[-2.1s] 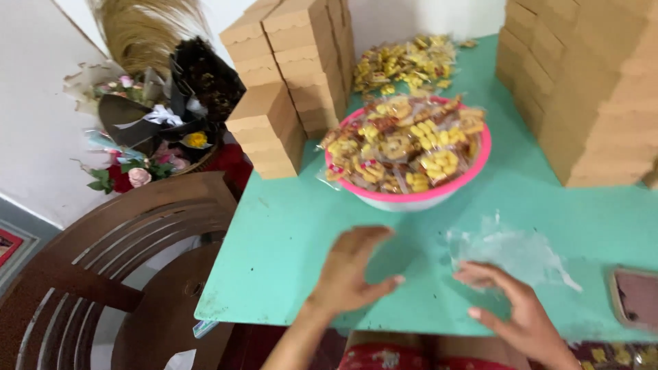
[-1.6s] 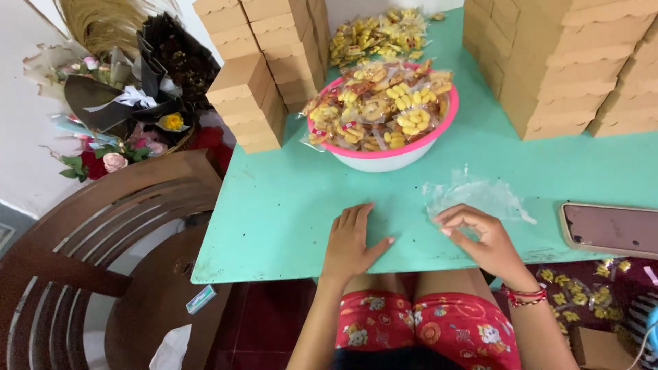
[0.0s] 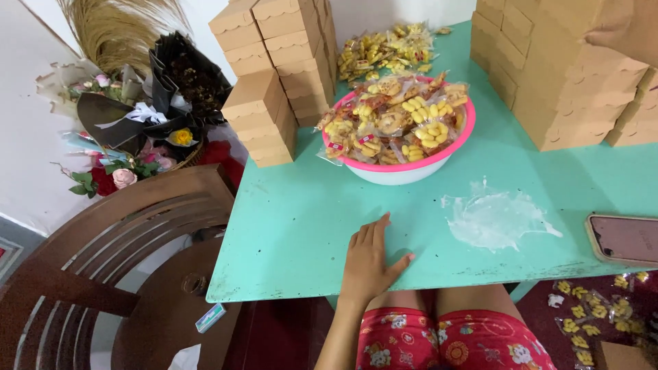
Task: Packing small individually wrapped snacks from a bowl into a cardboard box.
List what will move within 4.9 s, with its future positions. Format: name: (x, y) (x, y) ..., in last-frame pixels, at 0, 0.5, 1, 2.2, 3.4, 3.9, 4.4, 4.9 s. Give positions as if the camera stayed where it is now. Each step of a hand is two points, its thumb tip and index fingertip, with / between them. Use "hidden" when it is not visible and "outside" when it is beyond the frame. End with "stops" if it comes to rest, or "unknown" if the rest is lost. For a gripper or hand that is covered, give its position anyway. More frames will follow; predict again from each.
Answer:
brown cardboard box with scalloped lid: (615, 18) (610, 13) hidden (429, 248) (432, 245) (492, 214) (468, 209) (477, 209)
left hand: (412, 255)/(388, 216) (412, 254)/(390, 219) (409, 256)/(381, 214) (412, 288)/(375, 210) (414, 288)/(381, 211) (473, 253)/(451, 182) (451, 245)/(428, 179) (458, 245)/(439, 179)

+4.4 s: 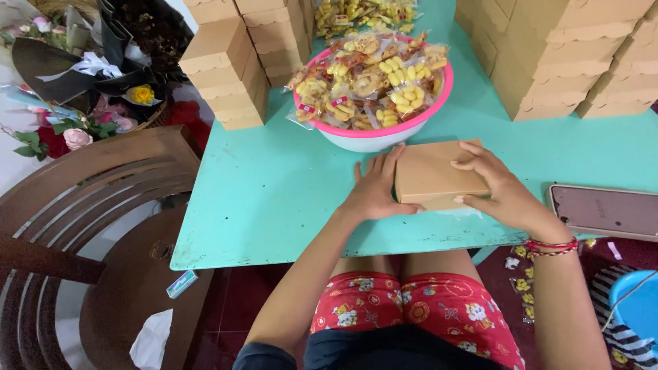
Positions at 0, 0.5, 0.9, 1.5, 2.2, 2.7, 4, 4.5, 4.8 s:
brown cardboard box with scalloped lid: (441, 175) (451, 176) (451, 174) (444, 176) (433, 178) (438, 188) (434, 186) stops
left hand: (422, 212)/(404, 145) (429, 211)/(415, 145) (431, 211)/(415, 144) (424, 211)/(409, 145) (415, 215)/(398, 149) (407, 222)/(394, 155) (390, 181)/(399, 191) (390, 181)/(401, 194) (390, 188)/(396, 184)
right hand: (458, 199)/(452, 168) (468, 200)/(462, 170) (470, 207)/(464, 169) (463, 208)/(459, 169) (455, 210)/(447, 172) (453, 213)/(455, 164) (453, 190)/(467, 149) (445, 186)/(466, 144) (455, 192)/(467, 147)

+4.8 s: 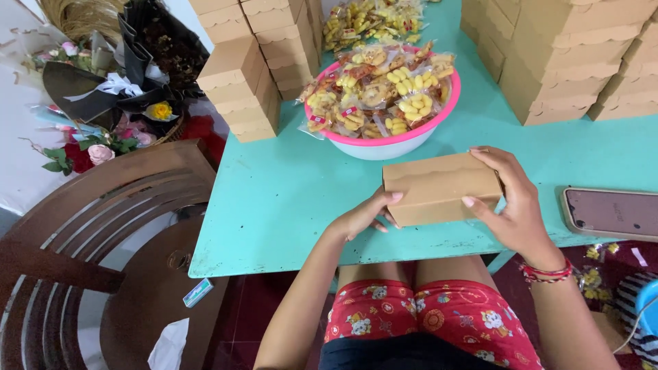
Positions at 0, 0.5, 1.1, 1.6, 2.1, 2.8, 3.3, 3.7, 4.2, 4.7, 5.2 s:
brown cardboard box with scalloped lid: (441, 189) (404, 212) (412, 210) (412, 227) (409, 214) (410, 227) stops
left hand: (399, 194)/(406, 191) (374, 250)/(350, 178) (378, 274)/(356, 195) (376, 275)/(355, 204) (381, 274)/(362, 197) (382, 289)/(363, 192) (383, 283)/(352, 185) (382, 280)/(352, 185) (381, 280)/(358, 185) (381, 278)/(361, 190) (380, 279)/(366, 196)
right hand: (464, 196)/(474, 152) (446, 229)/(437, 199) (467, 113)/(447, 128) (438, 160)/(431, 168) (460, 125)/(441, 132) (374, 211)/(375, 203) (364, 206)/(365, 205) (366, 205)/(376, 211) (372, 203)/(376, 208) (379, 196)/(396, 205) (387, 196)/(402, 206)

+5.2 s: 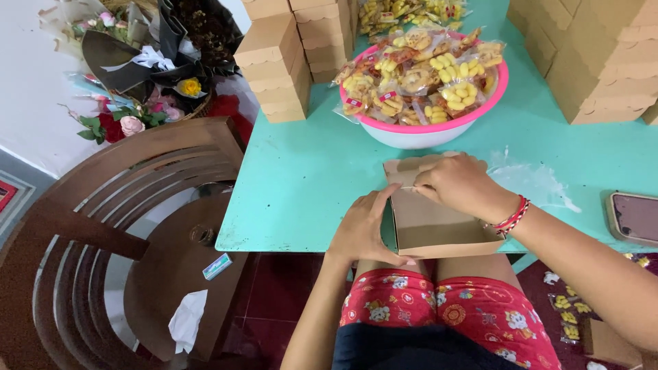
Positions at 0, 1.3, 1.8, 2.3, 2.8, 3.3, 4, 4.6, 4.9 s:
left hand: (410, 268)/(401, 183) (410, 267)/(402, 186) (412, 268)/(404, 185) (414, 265)/(405, 189) (414, 262)/(403, 188) (413, 264)/(402, 188) (413, 266)/(395, 188) (413, 266)/(396, 185) (406, 193)/(400, 181)
right hand: (422, 185)/(437, 196) (435, 187)/(441, 191) (446, 185)/(450, 186) (458, 185)/(458, 187) (486, 170)/(503, 187) (486, 175)/(499, 192) (398, 189)/(409, 191) (418, 190)/(440, 193) (415, 189)/(429, 190)

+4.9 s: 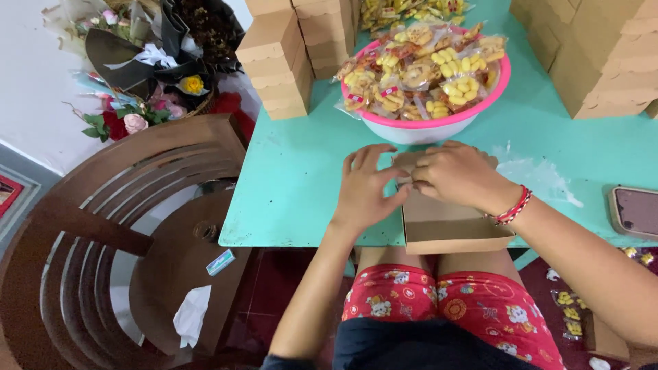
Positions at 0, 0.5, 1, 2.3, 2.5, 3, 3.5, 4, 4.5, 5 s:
brown cardboard box with scalloped lid: (454, 210) (455, 210) (455, 210) (452, 201) (448, 201) (445, 200) (445, 200) (444, 201) (446, 196) (449, 198)
wrapped yellow flower-shaped snack: (462, 90) (462, 90) (462, 90) (462, 90) (462, 90) (462, 90) (462, 90) (462, 90) (460, 91) (488, 81)
left hand: (408, 189)/(402, 178) (401, 183)/(405, 182) (399, 182)/(402, 185) (428, 253)/(403, 184) (423, 249)/(400, 184) (419, 248)/(401, 194) (417, 251)/(402, 190) (418, 247)/(402, 188) (420, 254)/(391, 173) (418, 243)/(370, 169)
right hand: (417, 185)/(432, 186) (425, 183)/(446, 186) (471, 174)/(492, 185) (406, 248)/(404, 214) (402, 243)/(394, 211) (404, 237)/(388, 213) (406, 237)/(391, 214) (401, 236)/(388, 211) (438, 112)/(466, 72) (508, 78)/(495, 72)

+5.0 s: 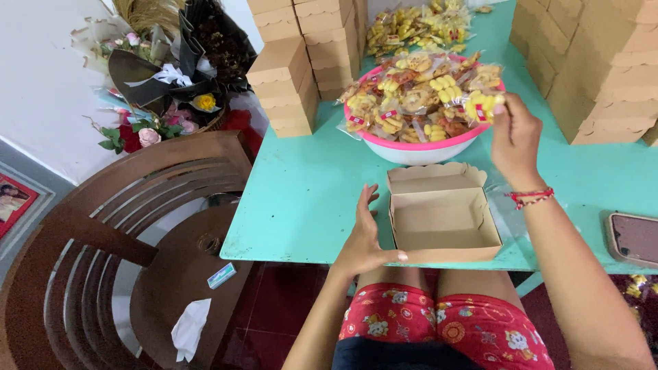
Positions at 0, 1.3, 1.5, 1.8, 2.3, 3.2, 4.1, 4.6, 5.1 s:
wrapped yellow flower-shaped snack: (481, 107) (484, 146) (484, 147) (486, 146) (485, 147) (485, 146) (480, 150) (482, 145) (485, 146)
left hand: (411, 261)/(367, 187) (413, 258)/(391, 189) (415, 259)/(391, 190) (415, 260)/(391, 190) (418, 261)/(394, 190) (419, 261)/(394, 190) (425, 269)/(390, 192) (419, 264)/(387, 191) (421, 265)/(389, 191)
right hand: (500, 105)/(487, 99) (491, 151)/(490, 130) (492, 155)/(489, 130) (491, 153)/(490, 131) (488, 153)/(488, 133) (489, 151)/(488, 133) (483, 153)/(494, 137) (489, 145)/(500, 120) (493, 139)/(501, 119)

